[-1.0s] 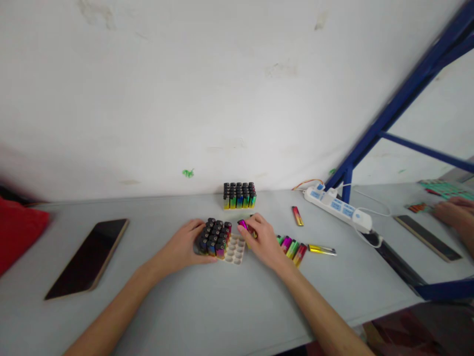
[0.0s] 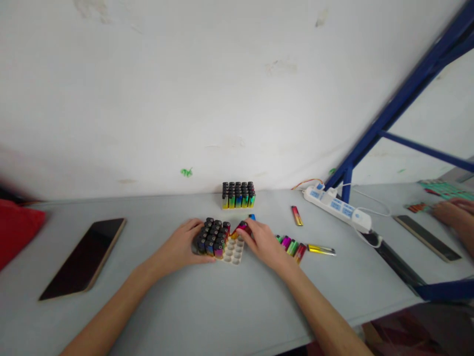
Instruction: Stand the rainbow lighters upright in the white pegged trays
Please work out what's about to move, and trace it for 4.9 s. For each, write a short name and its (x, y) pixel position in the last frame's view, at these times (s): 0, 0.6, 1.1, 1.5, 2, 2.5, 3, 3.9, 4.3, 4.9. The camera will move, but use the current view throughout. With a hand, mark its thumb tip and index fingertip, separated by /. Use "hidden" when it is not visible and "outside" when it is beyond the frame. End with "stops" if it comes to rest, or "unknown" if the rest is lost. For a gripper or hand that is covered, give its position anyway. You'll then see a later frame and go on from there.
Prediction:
white pegged tray with lighters: (221, 244) (222, 243) (223, 234) stops
blue and gold lighter: (252, 219) (254, 222) (262, 215) (262, 226) (248, 229) (237, 230) (233, 226) stops
red and gold lighter: (297, 216) (297, 216) (297, 216) (297, 216) (297, 216) (297, 216) (296, 216) (273, 219) (259, 221) (246, 225)
left hand: (213, 257)/(212, 233) (214, 257)/(213, 233) (220, 248)/(212, 231) (220, 248)/(213, 229) unknown
right hand: (236, 231)/(239, 235) (252, 222)/(253, 209) (255, 212)/(255, 220) (250, 218)/(260, 231) (246, 220)/(248, 232) (231, 232)/(237, 237) (294, 204)/(299, 200) unknown

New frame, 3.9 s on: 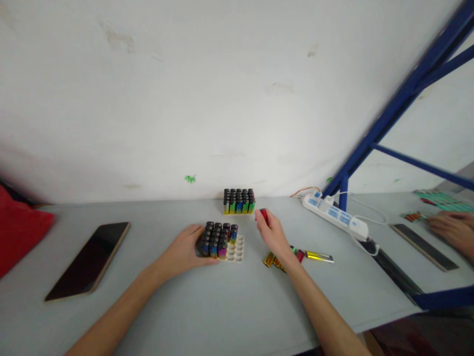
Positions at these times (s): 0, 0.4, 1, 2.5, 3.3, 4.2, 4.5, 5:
red and gold lighter: (273, 225) (259, 227) (247, 230) (234, 235) stops
green and gold lighter: (290, 254) (290, 254) (290, 254) (269, 243) (268, 240) (262, 213) (254, 233) (252, 234)
magenta and gold lighter: (284, 250) (284, 250) (284, 250) (263, 240) (261, 239) hidden hidden hidden
red and gold lighter: (299, 256) (299, 256) (299, 256) hidden (275, 243) stops
silver and gold lighter: (320, 257) (320, 257) (320, 257) (299, 232) hidden (289, 232) stops

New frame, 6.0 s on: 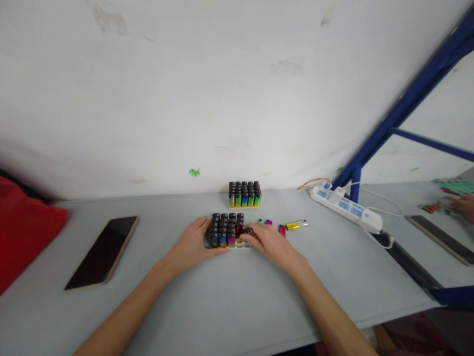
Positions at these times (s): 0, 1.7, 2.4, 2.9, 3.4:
silver and gold lighter: (296, 224) (296, 224) (300, 232) (294, 240) (290, 239)
right hand: (237, 234)/(243, 239) (252, 252)/(250, 226) (302, 232)/(294, 229) (288, 256)/(288, 223) (286, 263)/(277, 222)

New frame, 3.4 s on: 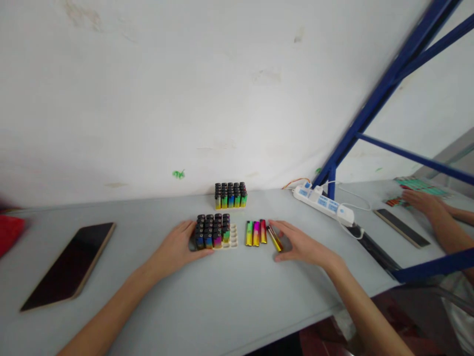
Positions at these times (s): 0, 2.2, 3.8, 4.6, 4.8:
green and gold lighter: (249, 233) (254, 224) (247, 218) stops
silver and gold lighter: (275, 237) hidden (275, 224) (244, 222) (245, 222)
right hand: (272, 260)/(263, 222) (252, 227)/(248, 212) (273, 218)/(273, 215) (233, 222)/(246, 234) (235, 222)/(247, 234)

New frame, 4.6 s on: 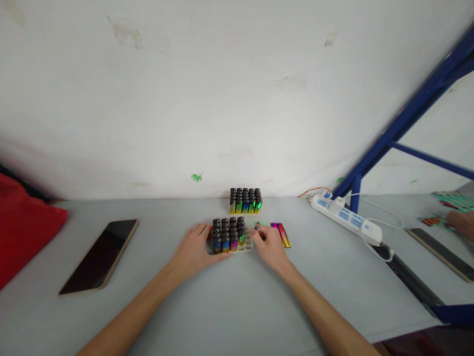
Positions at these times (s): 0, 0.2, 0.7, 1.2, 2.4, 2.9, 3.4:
magenta and gold lighter: (275, 227) (275, 227) (275, 227) (275, 227) (279, 215) (278, 225) (273, 227)
silver and gold lighter: (259, 230) (261, 231) (258, 233) (243, 238) (235, 250) stops
left hand: (228, 252)/(219, 233) (227, 253)/(219, 234) (228, 253)/(219, 235) (227, 252)/(219, 235) (222, 256)/(216, 238) stops
right hand: (247, 228)/(259, 241) (250, 229)/(261, 242) (252, 229)/(259, 243) (240, 250)/(244, 247) (273, 212)/(273, 214) (266, 214)/(272, 229) (259, 218)/(268, 233)

